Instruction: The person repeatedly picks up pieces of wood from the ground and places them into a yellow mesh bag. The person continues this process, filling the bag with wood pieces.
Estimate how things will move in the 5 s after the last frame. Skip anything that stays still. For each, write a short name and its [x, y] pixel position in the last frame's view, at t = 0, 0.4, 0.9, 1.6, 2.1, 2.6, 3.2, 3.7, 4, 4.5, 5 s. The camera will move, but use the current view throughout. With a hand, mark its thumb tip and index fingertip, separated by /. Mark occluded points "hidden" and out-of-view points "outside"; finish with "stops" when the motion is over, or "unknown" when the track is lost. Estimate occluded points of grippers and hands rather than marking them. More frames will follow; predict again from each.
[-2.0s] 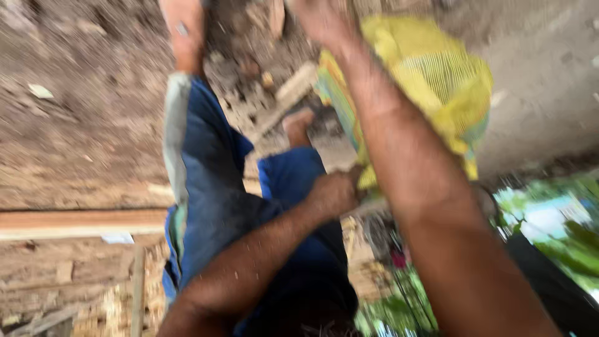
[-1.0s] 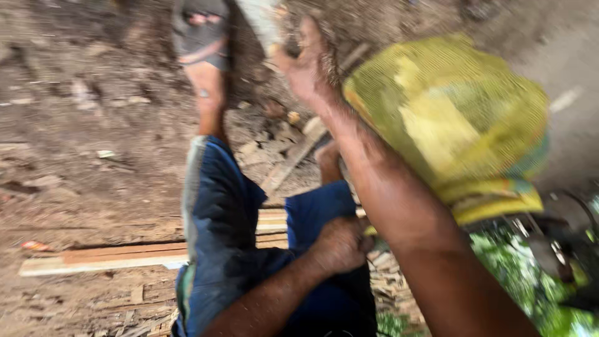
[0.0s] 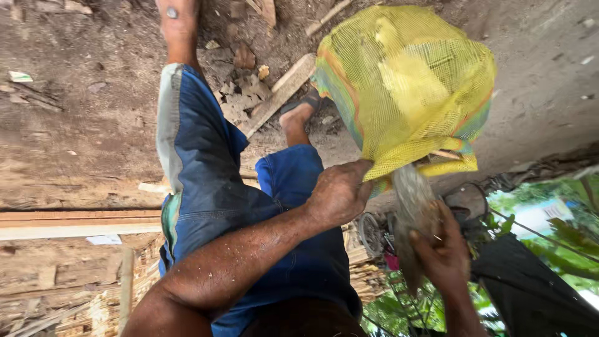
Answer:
yellow mesh bag: [407, 89] [402, 91] [400, 88] [398, 85] [395, 86] [391, 90] [394, 89] [391, 94] [392, 92] [393, 93] [397, 94]
grey bark-covered wood piece: [416, 215] [398, 214] [393, 209] [393, 193] [397, 186] [397, 190] hidden hidden hidden hidden hidden
left hand: [368, 184]/[369, 162] [369, 188]/[371, 165] [370, 190]/[372, 171] [374, 189]/[377, 173] [374, 177]/[375, 158] [374, 175]/[375, 156] [377, 185]/[381, 167] [374, 180]/[376, 160] [373, 178]/[375, 157] [367, 177]/[370, 156] [369, 172]/[372, 152]
right hand: [416, 236]/[439, 204] [392, 205]/[426, 176] [393, 197]/[424, 166] [390, 156]/[396, 144] [392, 149]/[393, 137] [384, 149]/[391, 136] [392, 176]/[405, 157] [373, 164]/[378, 149] [375, 155]/[385, 130] [362, 147]/[367, 137] [365, 153]/[372, 137]

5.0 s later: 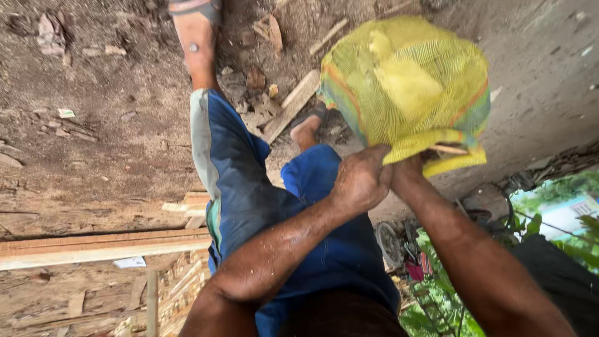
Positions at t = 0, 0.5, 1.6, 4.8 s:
yellow mesh bag: [405, 92] [407, 90] [412, 92] [382, 104]
right hand: [379, 153]/[384, 137] [371, 141]/[375, 119] [350, 127]/[357, 109] outside

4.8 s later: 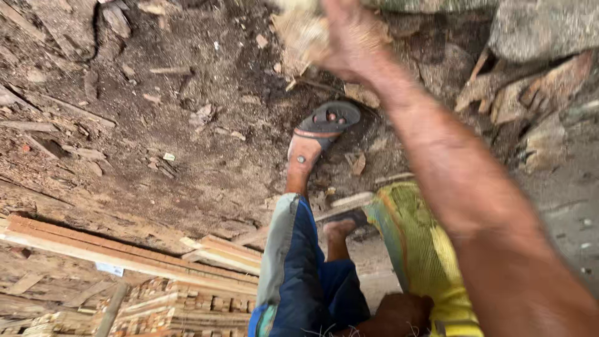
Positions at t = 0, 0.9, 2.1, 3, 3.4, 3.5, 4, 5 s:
yellow mesh bag: [421, 253] [463, 246] [475, 306] [426, 268] [432, 282] [427, 267] [434, 285] [444, 274]
pale wood chunk: [304, 33] [296, 132] [454, 328] [433, 297] stops
left hand: [427, 327]/[421, 315] [417, 331]/[418, 316] [477, 326]/[517, 319] [435, 269]/[456, 259] [451, 313]/[453, 303] [424, 318]/[416, 307] [411, 333]/[412, 318] [344, 250]/[333, 227]
right hand: [282, 35]/outside [312, 167]/[340, 100] outside/[457, 321] [399, 316]/[403, 312] [398, 298]/[405, 305] [389, 300]/[382, 289] [400, 326]/[402, 324] [395, 331]/[393, 317]

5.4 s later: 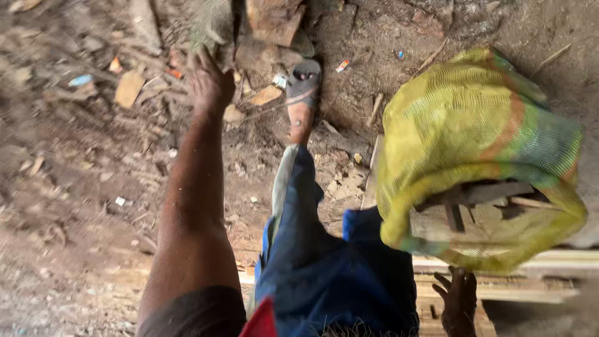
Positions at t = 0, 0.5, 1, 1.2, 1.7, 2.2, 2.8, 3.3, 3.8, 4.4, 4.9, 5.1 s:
yellow mesh bag: [479, 159] [479, 159] [471, 165] [459, 173] [462, 178] [459, 168] [446, 186] [446, 188] [435, 188] [439, 190] [447, 186] [450, 185]
dark flat wood piece: hidden [222, 20] [295, 115] [387, 200] [506, 253] [497, 233] [499, 240] [460, 212] [457, 201] hidden hidden hidden
left hand: [229, 69]/[197, 44] [241, 21]/[204, 5] [289, 160]/[294, 141] [365, 241]/[367, 216] [483, 283]/[485, 260] [494, 254]/[484, 231] [487, 256]/[504, 241] [448, 241]/[460, 218] [455, 220]/[466, 198] [450, 221]/[465, 211] [436, 214]/[458, 206] [449, 212]/[472, 210]
right hand: [462, 267]/[464, 262] [456, 278]/[459, 280] [457, 265]/[474, 260] [457, 265]/[510, 272] [487, 253]/[478, 248] [458, 238]/[459, 221] [457, 259]/[454, 251] [453, 261]/[453, 253] [449, 258]/[446, 252] [454, 263]/[448, 253] [457, 261]/[453, 250] [460, 260]/[454, 251]

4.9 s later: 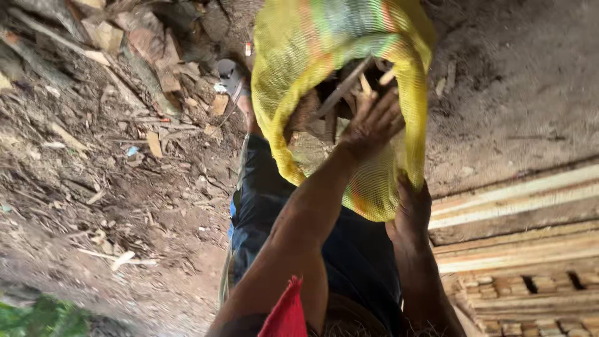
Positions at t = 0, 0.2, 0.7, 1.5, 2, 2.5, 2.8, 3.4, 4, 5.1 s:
yellow mesh bag: [342, 98] [345, 96] [358, 82] [409, 53] [407, 57] [390, 75] [364, 100] [346, 104] [350, 113] [369, 75]
reddish-brown wood chunk: [145, 33] [145, 33] [145, 33] hidden hidden hidden [176, 100] [370, 110] [360, 108] [352, 96]
left hand: [386, 136]/[409, 116] [393, 127]/[417, 111] [419, 136]/[433, 103] unknown
right hand: [401, 176]/[403, 166] [403, 173]/[404, 167] [423, 175]/[424, 165] [466, 175]/[472, 171] [464, 171]/[473, 169] [447, 187]/[453, 181] [435, 186]/[433, 181] [429, 196]/[426, 194] [431, 190]/[434, 187] [454, 171]/[457, 178]

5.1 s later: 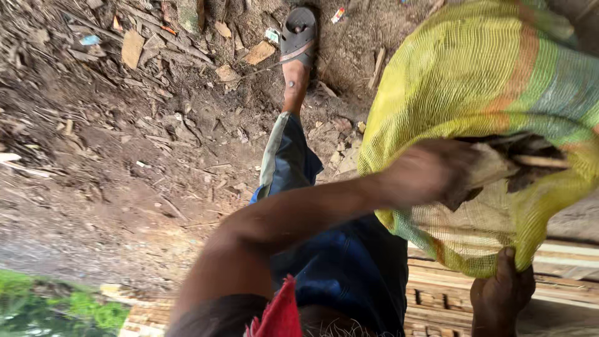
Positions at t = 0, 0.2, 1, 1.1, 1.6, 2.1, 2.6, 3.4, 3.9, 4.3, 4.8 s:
yellow mesh bag: [477, 136] [484, 132] [516, 135] [513, 135] [496, 144] [417, 149] [476, 153] [533, 194] [518, 187] [533, 200] [532, 198]
long mossy wood slab: [190, 14] [190, 14] [208, 15] [211, 15] [243, 100] [333, 174] [355, 205] [467, 237] [485, 251] [487, 253] [453, 239]
left hand: [458, 179]/[477, 156] [295, 82]/[297, 67] [212, 18]/outside [217, 28]/[197, 17] [241, 133]/[247, 123] [269, 222]/[285, 209] [325, 237]/[319, 204] [439, 279]/[489, 256] [457, 280]/[503, 262] [460, 271]/[511, 262] [434, 265]/[456, 229]
right hand: [503, 253]/[497, 257] [510, 254]/[503, 254] [497, 265]/[496, 263] [489, 256]/[489, 254] [440, 257]/[447, 246] [396, 225]/[396, 210] [431, 203]/[482, 205] [469, 233]/[480, 233] [456, 228]/[464, 224] [468, 239]/[483, 237] [464, 236]/[478, 235]

